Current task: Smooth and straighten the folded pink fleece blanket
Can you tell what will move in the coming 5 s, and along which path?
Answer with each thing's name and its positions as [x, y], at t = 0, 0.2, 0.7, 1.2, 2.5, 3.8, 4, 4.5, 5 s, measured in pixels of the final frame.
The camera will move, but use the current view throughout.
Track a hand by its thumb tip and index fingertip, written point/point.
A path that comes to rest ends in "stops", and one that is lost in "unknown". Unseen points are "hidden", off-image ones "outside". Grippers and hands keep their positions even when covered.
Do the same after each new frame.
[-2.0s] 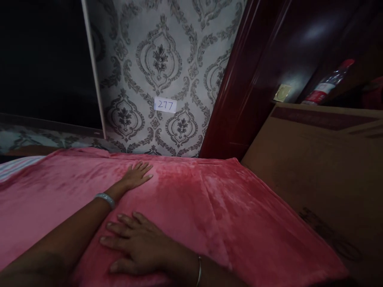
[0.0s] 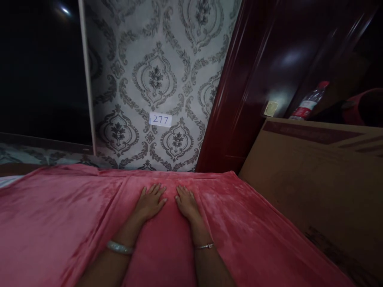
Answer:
folded pink fleece blanket: [163, 223] [163, 223] [160, 217] [159, 222] [156, 233] [160, 236] [157, 234] [158, 239] [157, 238]
left hand: [165, 199]/[164, 188] [162, 198]/[162, 186] [150, 194]/[146, 185] [142, 190]/[136, 182] [151, 190]/[146, 183] unknown
right hand: [177, 196]/[176, 187] [174, 195]/[172, 184] [175, 196]/[178, 187] [180, 195]/[185, 188] [175, 198]/[180, 189] [216, 210]/[209, 202] [215, 209]/[207, 202] [212, 208]/[206, 205] [213, 210]/[206, 207]

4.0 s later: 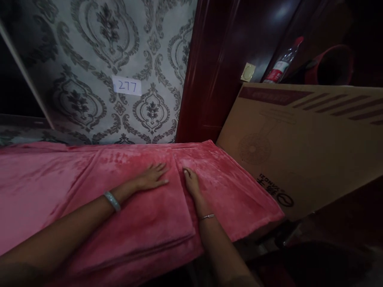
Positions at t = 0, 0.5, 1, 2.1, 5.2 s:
left hand: [168, 183]/[169, 169] [173, 277]/[196, 244] [130, 172]/[129, 162] [129, 166]/[128, 158] unknown
right hand: [186, 171]/[181, 168] [184, 171]/[180, 169] [184, 173]/[180, 171] [150, 162]/[154, 155] [174, 183]/[171, 182]

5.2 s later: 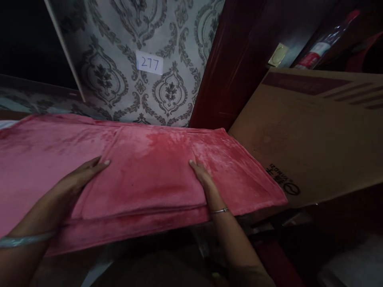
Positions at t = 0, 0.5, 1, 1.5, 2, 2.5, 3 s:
right hand: [189, 160]/[185, 160] [191, 164]/[187, 165] [194, 183]/[192, 176] [197, 189]/[200, 175] [195, 186]/[197, 170] [162, 210]/[155, 191] [132, 228]/[124, 205]

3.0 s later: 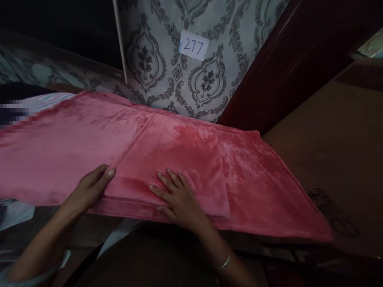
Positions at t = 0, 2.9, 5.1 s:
right hand: [153, 210]/[148, 187] [172, 138]/[166, 138] [195, 136]/[196, 130]

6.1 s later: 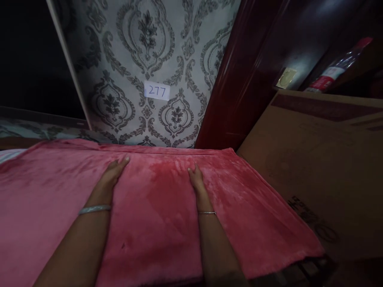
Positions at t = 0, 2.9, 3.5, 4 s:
folded pink fleece blanket: [156, 204] [148, 208] [149, 213] [154, 206]
left hand: [127, 157]/[122, 159] [98, 220]/[85, 200] [69, 255]/[69, 226] [152, 175]/[150, 163]
right hand: [189, 168]/[193, 162] [197, 214]/[200, 194] [208, 232]/[208, 210] [166, 170]/[169, 157]

